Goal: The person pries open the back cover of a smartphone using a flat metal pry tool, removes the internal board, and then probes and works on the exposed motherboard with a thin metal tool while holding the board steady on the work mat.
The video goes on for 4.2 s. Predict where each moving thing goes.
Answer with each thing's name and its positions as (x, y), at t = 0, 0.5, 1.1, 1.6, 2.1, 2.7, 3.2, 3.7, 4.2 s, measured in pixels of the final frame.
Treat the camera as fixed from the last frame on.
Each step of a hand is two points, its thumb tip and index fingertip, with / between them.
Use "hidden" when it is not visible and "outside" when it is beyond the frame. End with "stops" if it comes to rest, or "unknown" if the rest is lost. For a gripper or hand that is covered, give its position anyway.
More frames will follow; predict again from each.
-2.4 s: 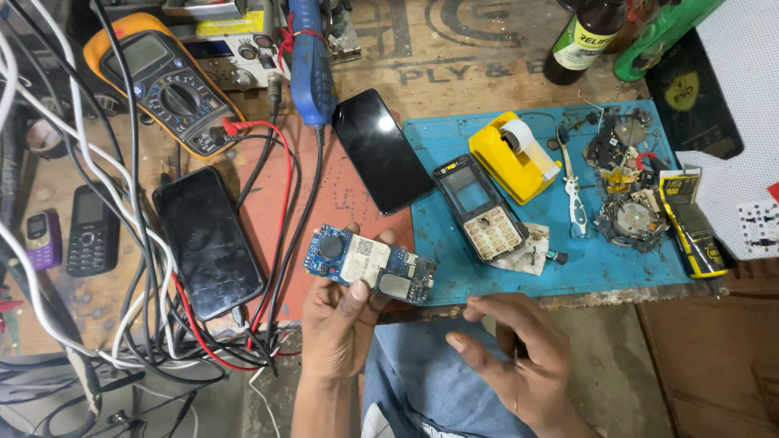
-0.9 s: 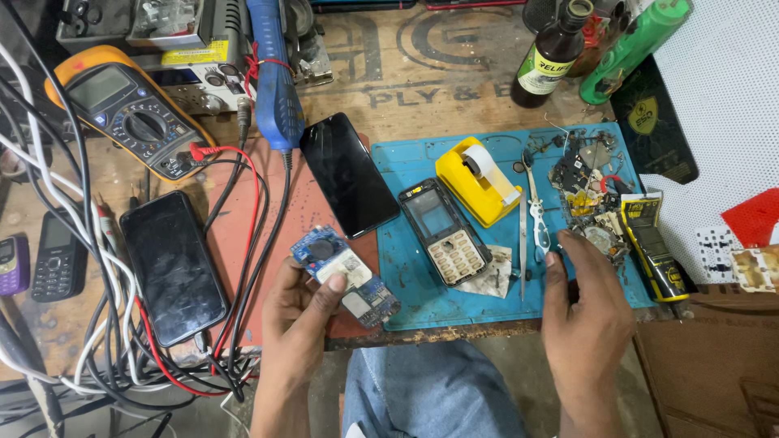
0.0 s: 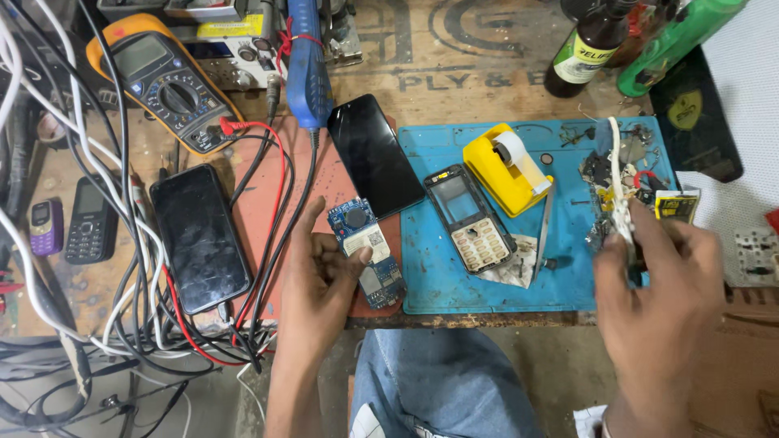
white toothbrush: (618, 195) (448, 337) (453, 335) (434, 319) (568, 312) (577, 236) stops
thin metal tweezers: (543, 234) (543, 234) (543, 234) (543, 234) (543, 234) (546, 222) (521, 257) (492, 298) (458, 346)
left hand: (370, 253)/(331, 205) (369, 270)/(323, 235) (375, 268)/(331, 229) (375, 266)/(332, 222) (371, 269)/(321, 232) (368, 268)/(316, 232) (365, 273)/(302, 213) (368, 270)/(325, 217) (375, 270)/(336, 219)
right hand: (612, 248)/(628, 218) (469, 379)/(450, 341) (465, 376)/(445, 325) (455, 365)/(438, 317) (580, 336)/(586, 308) (539, 244)/(558, 244) (729, 298)/(743, 292) (635, 348)/(670, 341) (436, 337)/(442, 323)

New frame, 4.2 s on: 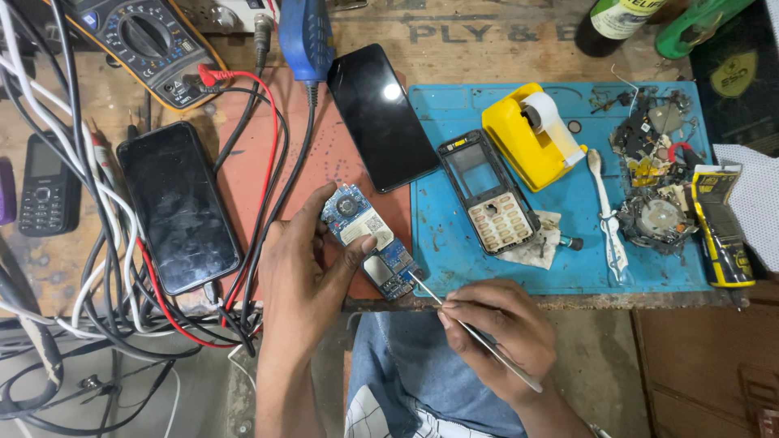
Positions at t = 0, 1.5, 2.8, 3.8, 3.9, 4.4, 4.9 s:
blue phone circuit board: (371, 242) (372, 243) (372, 242) (371, 243) (369, 244) (370, 244) (416, 261)
thin metal tweezers: (475, 332) (467, 349) (468, 350) (772, 311) (771, 303) (725, 288) (678, 428)
left hand: (377, 246)/(335, 189) (375, 243)/(333, 188) (374, 243)/(333, 191) (359, 245)/(318, 190) (358, 248)/(317, 191) (359, 244)/(318, 189) (399, 230)/(381, 166)
right hand: (442, 318)/(451, 305) (435, 321)/(445, 324) (431, 324)/(443, 323) (739, 288)/(753, 264) (740, 279)/(756, 262) (697, 267)/(732, 241) (636, 387)/(650, 392)

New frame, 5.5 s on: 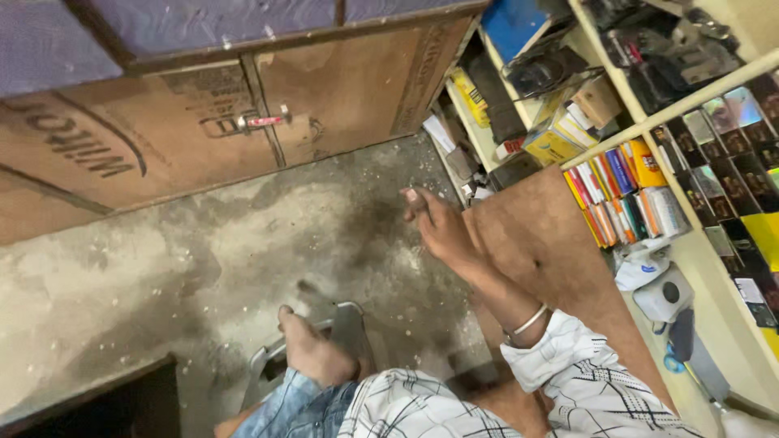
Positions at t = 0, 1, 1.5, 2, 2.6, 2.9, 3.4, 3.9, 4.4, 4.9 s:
thin metal tweezers: hidden (726, 7) hidden hidden outside outside outside outside outside outside
left hand: (349, 318)/(325, 287) (347, 300)/(314, 271) (202, 294)/(133, 268) outside outside outside outside outside outside outside
right hand: (415, 202)/(402, 194) (699, 27)/(734, 16) unknown

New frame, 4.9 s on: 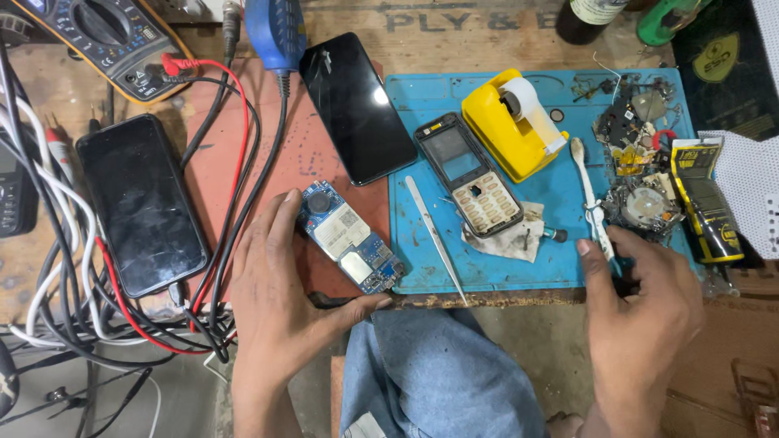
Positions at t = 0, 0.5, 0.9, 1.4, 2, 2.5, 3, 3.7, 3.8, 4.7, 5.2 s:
white toothbrush: (593, 207) (444, 331) (439, 316) (449, 331) (439, 321) (494, 342) (578, 232) stops
thin metal tweezers: (435, 237) (435, 237) (435, 237) (435, 237) (435, 237) (435, 237) (435, 237) (433, 252) (431, 258) (468, 346) (487, 309)
left hand: (382, 303)/(291, 195) (387, 306)/(300, 196) (388, 305)/(307, 192) (392, 304)/(311, 192) (390, 302)/(310, 191) (392, 303)/(308, 191) (392, 313)/(314, 199) (393, 316)/(323, 202) (395, 317)/(322, 202) (407, 309)/(306, 213) (406, 308)/(310, 217)
right hand: (588, 255)/(616, 241) (474, 369)/(462, 333) (452, 356)/(443, 317) (454, 355)/(441, 315) (446, 353)/(432, 307) (515, 362)/(512, 326) (523, 298)/(546, 272) (474, 305)/(482, 283) (479, 305)/(488, 285) (427, 311)/(437, 294) (428, 300)/(453, 285)

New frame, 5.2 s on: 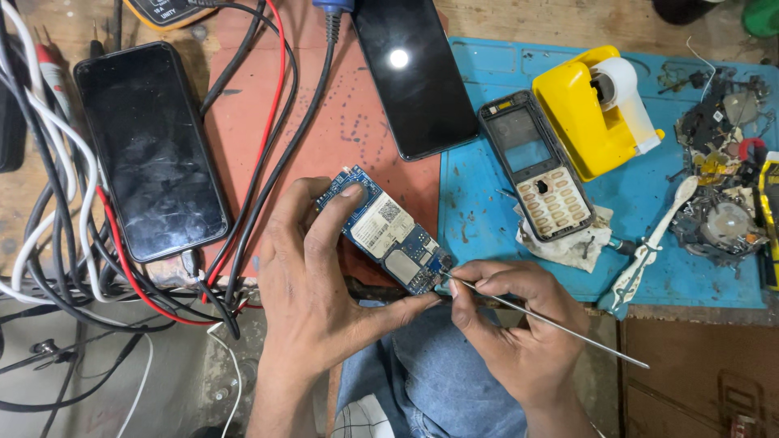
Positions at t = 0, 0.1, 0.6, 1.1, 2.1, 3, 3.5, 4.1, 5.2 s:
thin metal tweezers: (544, 320) (543, 320) (546, 322) (542, 324) (548, 321) (550, 337) (536, 341) (534, 347) (535, 350)
left hand: (430, 298)/(347, 190) (431, 298)/(346, 190) (426, 299)/(349, 191) (429, 300)/(351, 189) (431, 302)/(349, 191) (431, 301)/(358, 203) (429, 297)/(357, 198) (429, 298)/(360, 199) (434, 298)/(359, 193)
right hand: (455, 292)/(488, 281) (455, 292)/(488, 281) (454, 293)/(488, 283) (453, 291)/(488, 286) (454, 294)/(495, 283) (480, 299)/(476, 283) (466, 308)/(463, 290) (460, 315)/(467, 291) (470, 309)/(479, 284)

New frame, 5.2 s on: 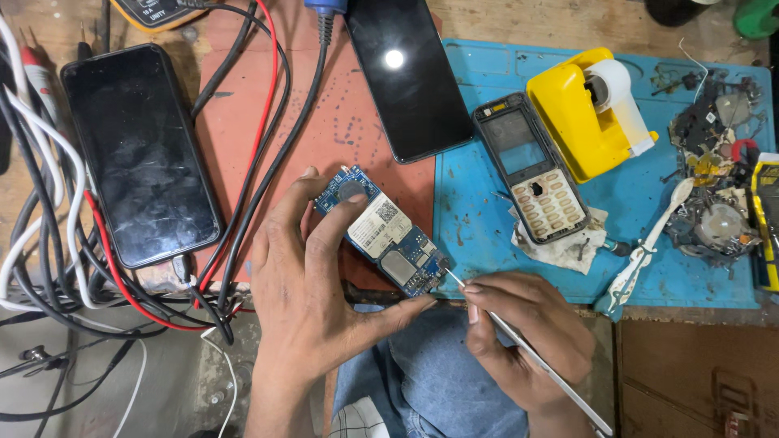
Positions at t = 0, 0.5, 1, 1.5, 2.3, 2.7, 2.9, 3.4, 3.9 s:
thin metal tweezers: (531, 353) (551, 293) (543, 299) (542, 302) (538, 305) (537, 303) (540, 303) (540, 309) (537, 294)
right hand: (466, 312)/(475, 286) (473, 290)/(515, 270) (469, 294)/(511, 276) (467, 299)/(507, 279) (464, 299)/(504, 282) (465, 297)/(504, 281) (465, 297)/(507, 280) (467, 298)/(509, 285) (470, 283)/(512, 270)

